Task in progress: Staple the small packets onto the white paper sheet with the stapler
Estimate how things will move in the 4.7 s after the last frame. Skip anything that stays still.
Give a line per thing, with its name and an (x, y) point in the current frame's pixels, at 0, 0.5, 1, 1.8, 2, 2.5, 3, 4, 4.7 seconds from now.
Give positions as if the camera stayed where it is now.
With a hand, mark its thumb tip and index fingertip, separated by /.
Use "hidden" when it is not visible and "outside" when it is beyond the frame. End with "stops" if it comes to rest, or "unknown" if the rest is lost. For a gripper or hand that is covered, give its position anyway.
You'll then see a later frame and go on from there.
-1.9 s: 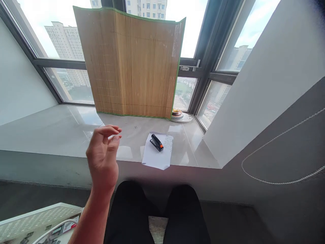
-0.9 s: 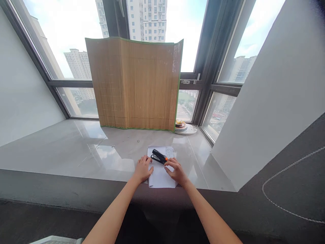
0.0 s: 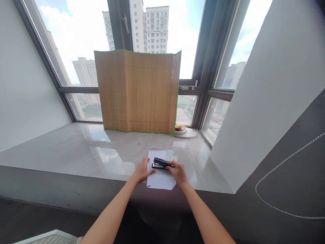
black stapler with orange button: (162, 164) (159, 163) (136, 162) (153, 161) (160, 164) (162, 166) stops
small strip of staples: hidden hidden hidden (135, 161) (141, 159) (157, 154) (173, 150) (180, 146) (180, 146)
left hand: (155, 170)/(151, 160) (142, 156)/(144, 156) (125, 156)/(136, 155) (133, 158)/(137, 155) (137, 156)/(142, 157) (141, 157)/(144, 162) (140, 155)/(140, 164) (141, 151)/(142, 153) (138, 151)/(141, 151)
right hand: (167, 166)/(167, 166) (160, 167)/(159, 160) (141, 162)/(136, 162) (157, 162)/(154, 158) (160, 166)/(160, 164) (144, 161)/(140, 162) (172, 151)/(171, 150) (182, 161)/(182, 162) (182, 160)/(182, 162)

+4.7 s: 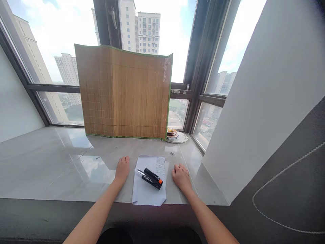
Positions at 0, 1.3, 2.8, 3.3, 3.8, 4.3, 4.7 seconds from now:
black stapler with orange button: (152, 179) (152, 178) (155, 182) (150, 186) (180, 177) (176, 179) (176, 181)
left hand: (126, 162)/(129, 161) (138, 174)/(141, 173) (140, 183)/(143, 169) (139, 187)/(143, 176) (143, 186)/(141, 185) (142, 185)/(142, 185) (152, 207)/(162, 193)
right hand: (175, 170)/(175, 172) (153, 183)/(151, 175) (157, 181)/(156, 175) (151, 189)/(149, 180) (181, 177)/(181, 171) (179, 179)/(176, 173) (180, 178)/(176, 173)

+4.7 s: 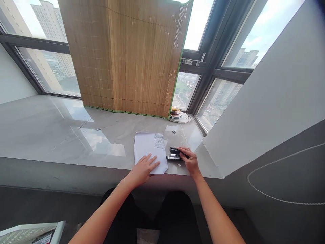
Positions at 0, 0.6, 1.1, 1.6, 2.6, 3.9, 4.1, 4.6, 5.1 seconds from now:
black stapler with orange button: (176, 155) (175, 154) (174, 153) (172, 152) (171, 150) (176, 146) (174, 145) (165, 143) (168, 147)
white paper sheet: (151, 153) (149, 150) (151, 155) (152, 156) (153, 157) (152, 155) (152, 156) (152, 156) (169, 157)
left hand: (151, 174)/(161, 164) (153, 166)/(163, 161) (163, 166)/(169, 158) (166, 173)/(170, 156) (166, 172)/(168, 155) (165, 170)/(166, 153) (156, 154)/(157, 143) (112, 144)/(108, 139) (112, 145)/(108, 139)
right hand: (180, 152)/(176, 148) (178, 153)/(174, 150) (174, 155)/(171, 146) (174, 153)/(170, 145) (173, 151)/(168, 145) (179, 148)/(177, 141) (179, 151)/(175, 139) (166, 147)/(165, 145) (169, 151)/(169, 148)

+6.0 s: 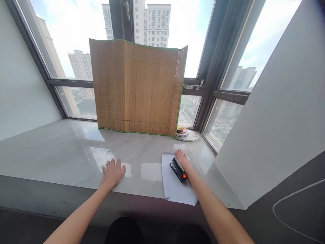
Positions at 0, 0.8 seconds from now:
black stapler with orange button: (178, 170) (141, 163)
white paper sheet: (178, 179) (140, 173)
right hand: (176, 158)/(176, 152) (142, 152)/(139, 146)

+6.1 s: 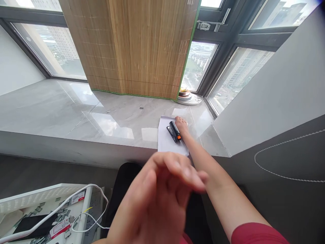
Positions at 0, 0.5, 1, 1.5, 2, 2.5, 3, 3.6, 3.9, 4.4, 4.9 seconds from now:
black stapler with orange button: (174, 131) (167, 129) (166, 128) (166, 129) (167, 129) (167, 129) (166, 129) (154, 132) (158, 131) (164, 128) (166, 128)
white paper sheet: (172, 136) (166, 137) stops
small strip of staples: hidden hidden hidden hidden hidden hidden hidden hidden hidden (144, 129) (160, 132)
right hand: (177, 122)/(174, 121) (169, 117)/(166, 115) (166, 134)/(166, 127) (170, 133)/(169, 126) (172, 131)/(173, 130) (172, 131)/(174, 132) (169, 131)/(171, 125) (158, 137)/(151, 135) (166, 133)/(157, 129) (167, 131)/(166, 126) (164, 133)/(162, 129)

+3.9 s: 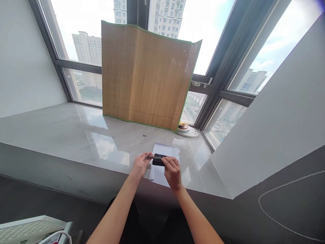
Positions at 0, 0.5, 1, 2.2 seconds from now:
black stapler with orange button: (159, 160) (165, 158) stops
small strip of staples: hidden (146, 157) (161, 162) (186, 146)
left hand: (146, 154)/(148, 153) (148, 151)/(148, 154) (167, 158)/(161, 160) (139, 152)/(137, 149)
right hand: (167, 163)/(159, 159) (167, 161)/(167, 156) (166, 164)/(164, 159) (185, 151)/(185, 150)

